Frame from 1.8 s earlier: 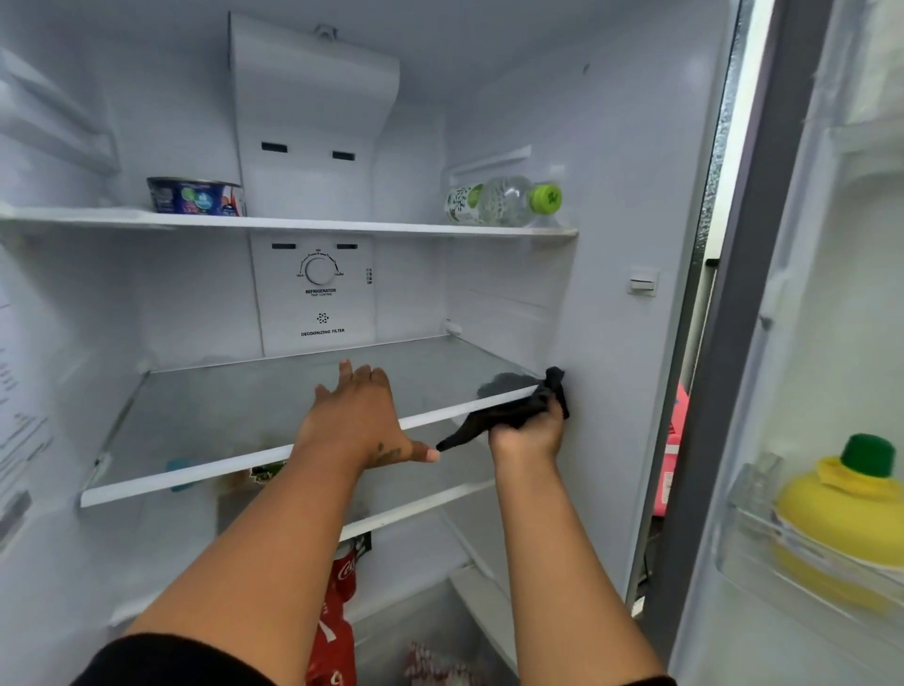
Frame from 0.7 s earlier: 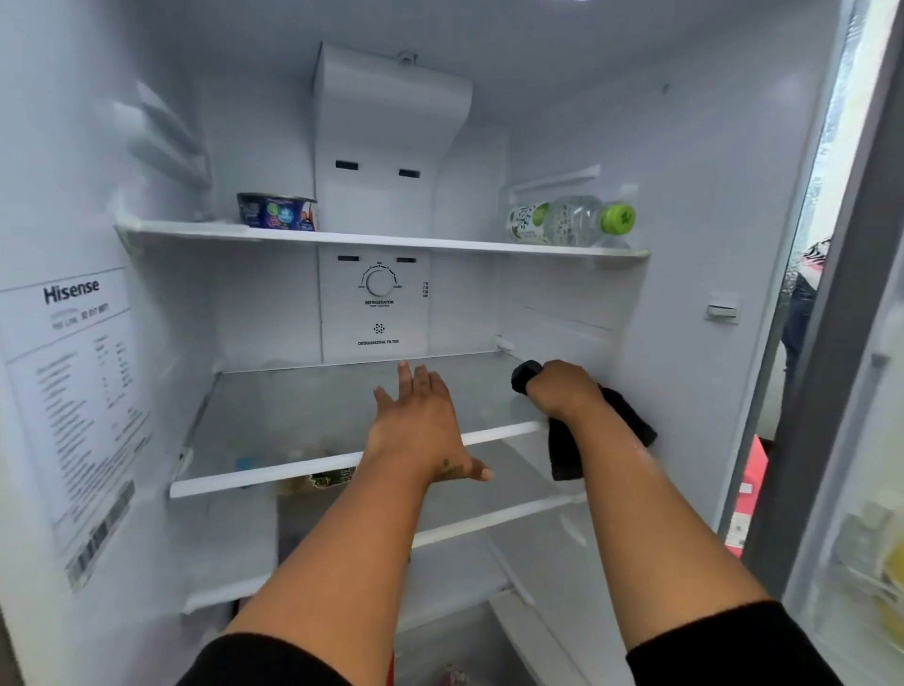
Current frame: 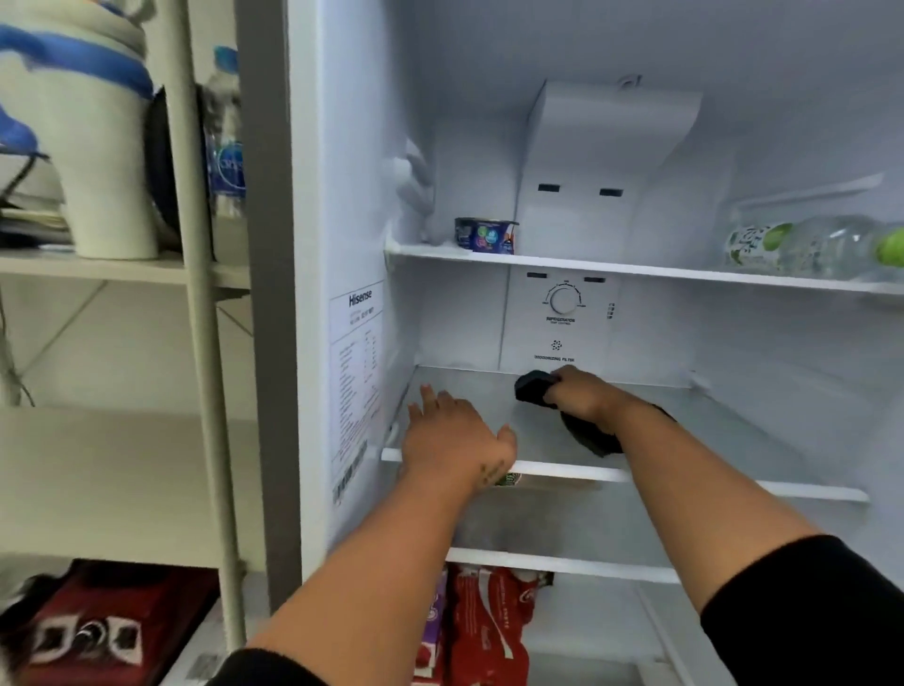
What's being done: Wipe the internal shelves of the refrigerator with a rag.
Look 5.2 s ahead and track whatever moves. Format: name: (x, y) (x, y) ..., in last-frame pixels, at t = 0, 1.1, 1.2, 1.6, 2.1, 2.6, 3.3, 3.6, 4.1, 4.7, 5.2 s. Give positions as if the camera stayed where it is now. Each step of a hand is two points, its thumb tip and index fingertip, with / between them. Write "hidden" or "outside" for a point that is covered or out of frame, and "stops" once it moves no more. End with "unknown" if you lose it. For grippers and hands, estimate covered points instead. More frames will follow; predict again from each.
dark grey rag: (576, 414) (465, 375) (467, 380) (457, 392) (450, 401) (447, 404) (453, 415) (463, 388) (480, 375) (555, 312) (549, 370)
left hand: (501, 424)/(452, 399) (498, 422)/(474, 417) (498, 423)/(473, 420) (497, 450)/(476, 448) (483, 462)/(477, 444) (474, 468)/(470, 445) (453, 479)/(451, 445) (451, 397)/(443, 371) (428, 387)/(427, 350) (440, 393)/(436, 366) (452, 398)/(446, 378)
right hand: (550, 397)/(551, 387) (438, 369)/(442, 365) (438, 375)/(436, 372) (443, 386)/(415, 383) (442, 384)/(404, 392) (427, 393)/(398, 394) (443, 418)/(403, 416) (427, 372)/(421, 380) (475, 359)/(480, 356) (577, 293)/(569, 272) (554, 363)/(547, 359)

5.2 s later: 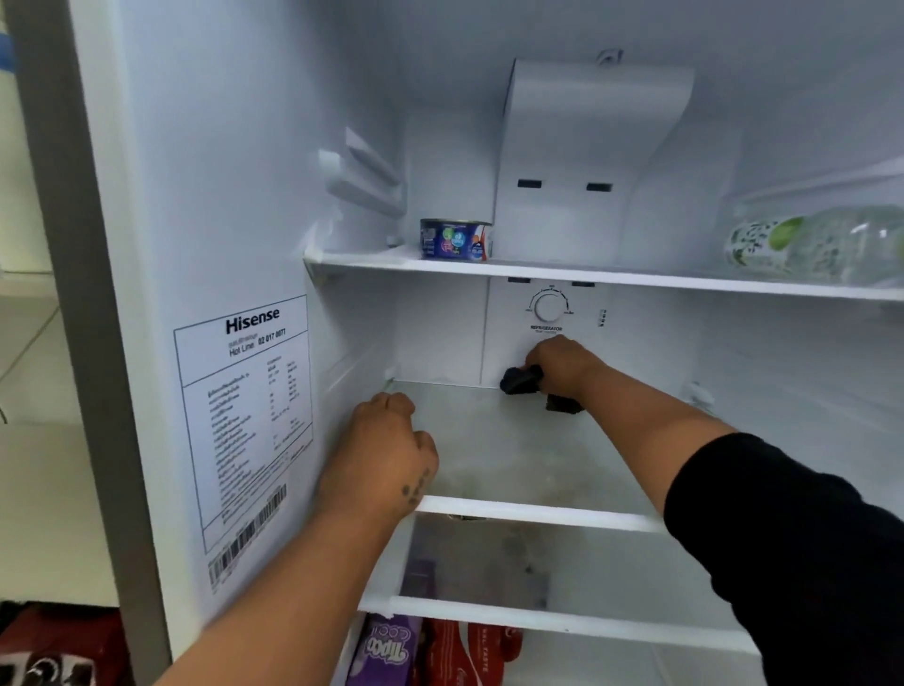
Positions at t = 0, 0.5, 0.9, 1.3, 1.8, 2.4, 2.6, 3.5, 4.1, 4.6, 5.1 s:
dark grey rag: (537, 385) (548, 412) (572, 508) (601, 525) (482, 479) (427, 493) (453, 494) (546, 414) (666, 400) (748, 471) (590, 512)
left hand: (413, 424)/(410, 399) (398, 405)/(396, 379) (386, 401)/(386, 386) (397, 402)/(397, 384) (387, 505)/(380, 448) (379, 612)/(347, 518) (382, 592)/(349, 507) (426, 457)/(394, 404) (421, 463)/(403, 439) (425, 466)/(410, 451) (414, 463)/(399, 447)
right hand: (542, 377)/(535, 372) (508, 389)/(525, 380) (556, 479)/(554, 483) (592, 464)/(596, 470) (502, 488)/(470, 454) (449, 494)/(418, 458) (485, 503)/(443, 462) (564, 427)/(553, 424) (692, 436)/(699, 409) (754, 477)/(757, 477) (617, 538)/(586, 493)

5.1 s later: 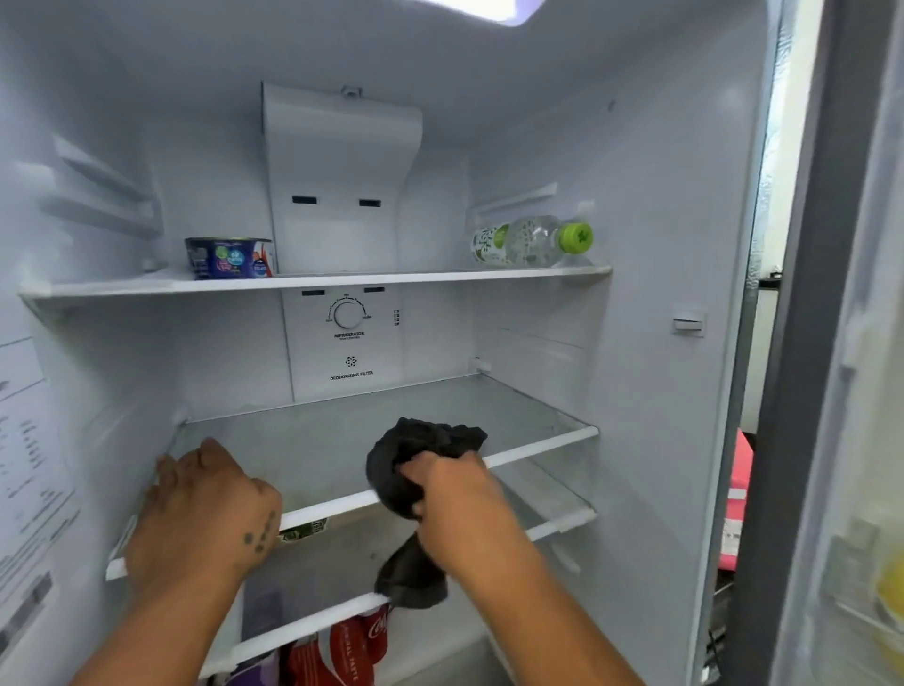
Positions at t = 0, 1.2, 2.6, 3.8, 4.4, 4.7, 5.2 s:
dark grey rag: (410, 481) (406, 558) (574, 411) outside outside outside hidden
left hand: (228, 499)/(206, 489) (234, 491)/(209, 485) (243, 479)/(213, 447) outside outside outside unknown
right hand: (433, 492)/(404, 467) (377, 583)/(378, 572) (530, 411)/(530, 443) outside/(399, 683) outside outside/(486, 679) unknown

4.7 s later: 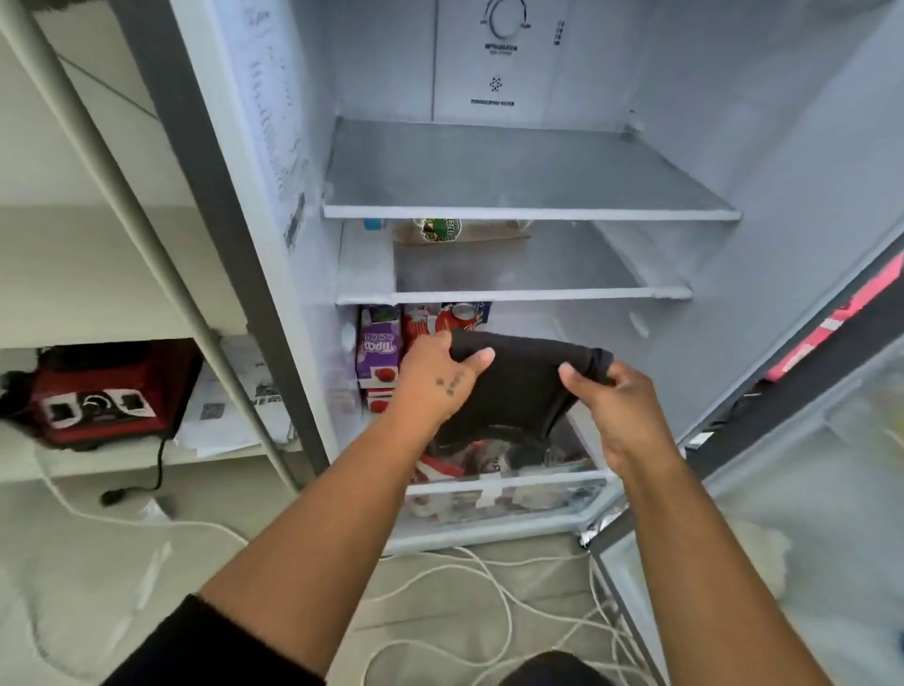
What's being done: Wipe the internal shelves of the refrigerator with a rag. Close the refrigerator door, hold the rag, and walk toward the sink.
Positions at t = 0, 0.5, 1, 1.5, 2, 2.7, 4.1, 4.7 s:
grey refrigerator door: (798, 509) (798, 509) (798, 509) outside hidden hidden hidden hidden

